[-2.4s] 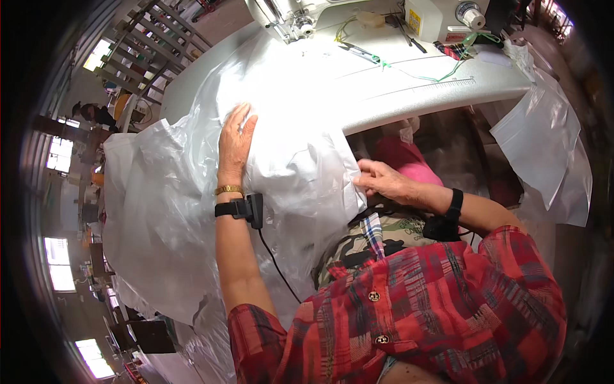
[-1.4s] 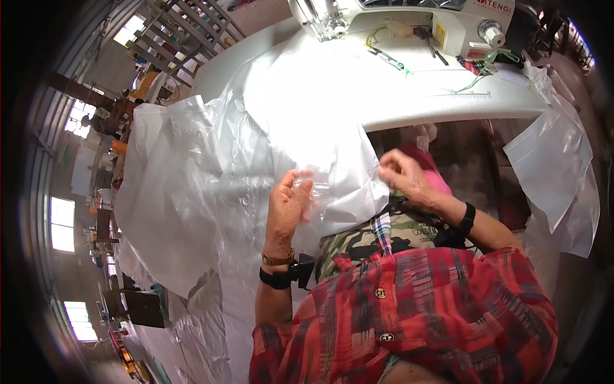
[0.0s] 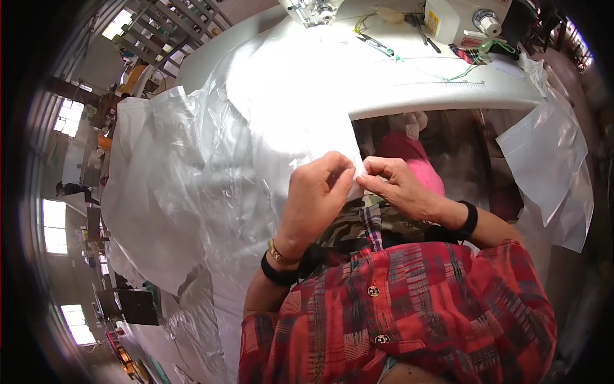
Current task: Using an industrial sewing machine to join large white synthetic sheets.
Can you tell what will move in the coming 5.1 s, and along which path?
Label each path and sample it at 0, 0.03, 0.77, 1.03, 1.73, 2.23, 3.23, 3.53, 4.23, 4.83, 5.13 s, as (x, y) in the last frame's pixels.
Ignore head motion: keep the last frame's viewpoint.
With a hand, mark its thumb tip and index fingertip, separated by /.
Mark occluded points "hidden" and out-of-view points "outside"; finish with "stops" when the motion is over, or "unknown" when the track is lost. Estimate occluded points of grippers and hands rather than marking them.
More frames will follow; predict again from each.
large white translucent layered sheeting: (259, 144) (260, 144) (252, 135) (232, 96) (252, 150) (251, 138) (245, 94) (236, 97) (241, 138) (240, 121) (241, 138)
left hand: (347, 169)/(345, 172) (351, 173)/(349, 174) (307, 176)/(302, 185) (284, 137)/(275, 144) (336, 192)/(331, 192) (324, 201)/(319, 170) (331, 88)/(326, 96) (324, 67)/(323, 71) (286, 212)/(243, 209) (190, 182)/(185, 182) (207, 192)/(205, 193)
right hand: (363, 178)/(369, 181) (361, 181)/(368, 188) (343, 175)/(338, 168) (242, 203)/(241, 195) (341, 93)/(328, 91) (330, 89)/(322, 84) (331, 73)/(336, 69) (332, 70)/(331, 67) (330, 157)/(332, 148) (313, 161)/(310, 179) (320, 168)/(325, 178)

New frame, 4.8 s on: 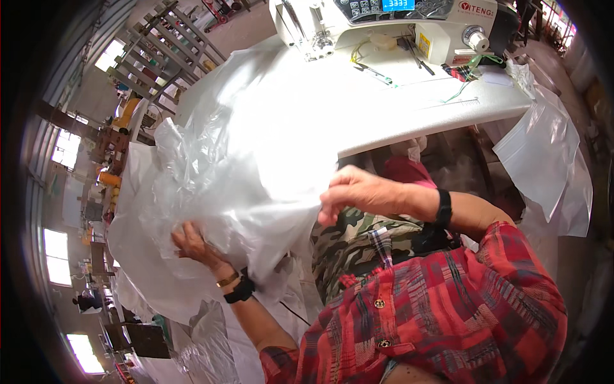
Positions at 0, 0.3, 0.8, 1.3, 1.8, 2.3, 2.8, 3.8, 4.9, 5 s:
large white translucent layered sheeting: (245, 163) (246, 179) (251, 180) (256, 175) (254, 185) (258, 179) (225, 178) (238, 177) (253, 180) (255, 180)
left hand: (199, 224)/(193, 225) (216, 233)/(214, 234) (228, 247)/(222, 222) (279, 256)/(268, 231) (295, 233)/(300, 221) (311, 236)/(309, 237) (255, 273)/(255, 269) (260, 206)/(261, 212) (238, 198)/(235, 199) (242, 196)/(238, 195)
right hand: (322, 199)/(322, 216) (327, 202)/(333, 211) (328, 216)/(335, 210) (351, 211)/(352, 214) (346, 222)/(346, 222) (366, 217)/(349, 218) (341, 227)/(346, 232) (339, 198)/(343, 195) (351, 248)/(358, 257) (352, 242)/(358, 251)

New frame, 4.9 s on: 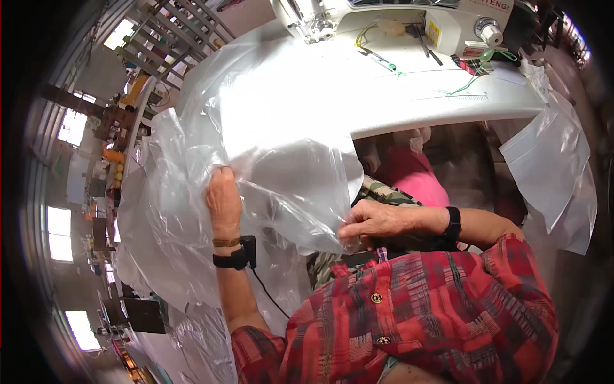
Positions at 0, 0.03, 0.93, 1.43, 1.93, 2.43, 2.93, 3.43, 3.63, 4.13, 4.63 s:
large white translucent layered sheeting: (251, 158) (254, 158) (253, 161) (248, 171) (249, 184) (250, 161) (247, 136) (240, 122) (233, 120) (244, 140) (248, 144)
left hand: (236, 175)/(234, 176) (240, 173)/(237, 172) (311, 201)/(308, 200) (337, 210)/(337, 210) (337, 211)/(338, 209) (335, 222)/(337, 200) (327, 178)/(335, 170) (318, 99)/(323, 100) (320, 96)/(319, 90) (339, 224)/(344, 211) (311, 213)/(309, 197)
right hand: (343, 234)/(350, 244) (344, 229)/(350, 239) (353, 177)/(357, 178) (347, 239)/(354, 236) (354, 241)/(354, 234) (340, 104)/(327, 95) (324, 111)/(328, 93) (329, 100)/(327, 92) (329, 95)/(326, 92) (334, 111)/(332, 104) (348, 167)/(353, 165)

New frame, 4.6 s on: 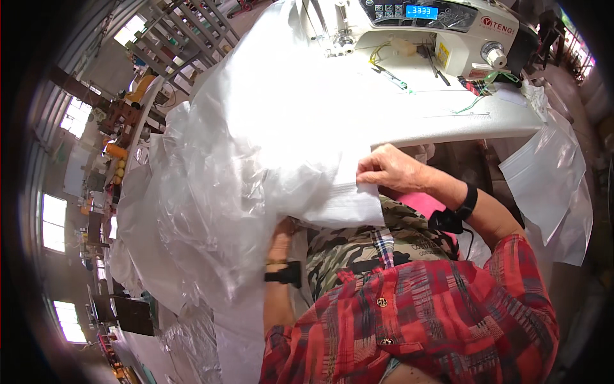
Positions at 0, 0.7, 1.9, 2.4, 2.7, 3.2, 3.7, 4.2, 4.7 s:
large white translucent layered sheeting: (254, 154) (237, 164) (252, 155) (255, 172) (261, 176) (261, 176) (260, 180) (255, 189) (253, 193)
left hand: (313, 226)/(312, 209) (318, 199)/(310, 192) (288, 207)/(286, 200) (329, 246)/(337, 223) (331, 238)/(340, 224) (352, 250)/(350, 245) (361, 232)/(346, 226) (356, 233)/(354, 231) (355, 214)/(350, 219)
right hand: (356, 180)/(359, 178) (350, 196)/(345, 196) (335, 202)/(335, 178) (340, 269)/(345, 280) (367, 203)/(372, 208) (363, 225)/(353, 228) (361, 230)/(360, 235) (363, 232)/(368, 234) (362, 242)/(367, 238)

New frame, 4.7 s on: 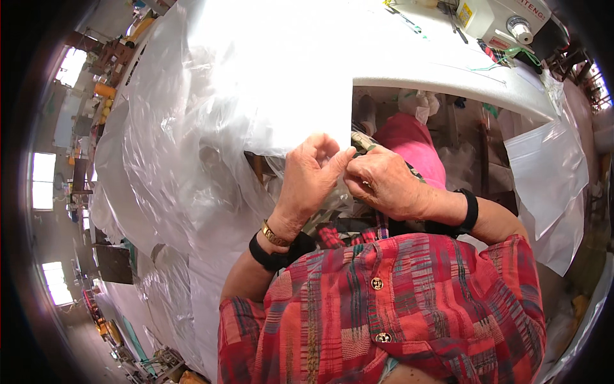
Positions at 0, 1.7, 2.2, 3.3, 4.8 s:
large white translucent layered sheeting: (235, 110) (252, 70) (255, 53) (235, 38) (234, 46)
left hand: (347, 148)/(340, 155) (334, 182)/(341, 167) (337, 178)/(345, 171) (332, 42)/(336, 40) (341, 29)/(339, 28)
right hand: (350, 182)/(356, 179) (339, 130)/(355, 144) (346, 43)/(349, 36) (351, 40)/(347, 36) (351, 25)/(353, 27)

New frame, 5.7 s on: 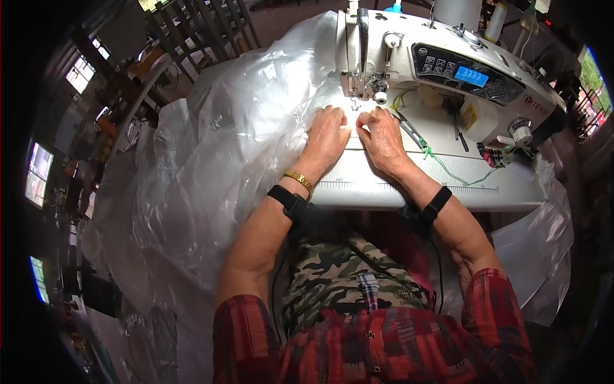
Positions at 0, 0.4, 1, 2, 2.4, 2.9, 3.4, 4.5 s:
large white translucent layered sheeting: (245, 149) (240, 152) (244, 135) (234, 147) (237, 147) (241, 152) (241, 170) (233, 175)
left hand: (347, 129)/(341, 125) (345, 138)/(343, 137) (339, 139)/(342, 133) (343, 124)/(341, 119) (340, 122)/(342, 120) (406, 211)/(418, 206) (419, 373)/(426, 348) outside

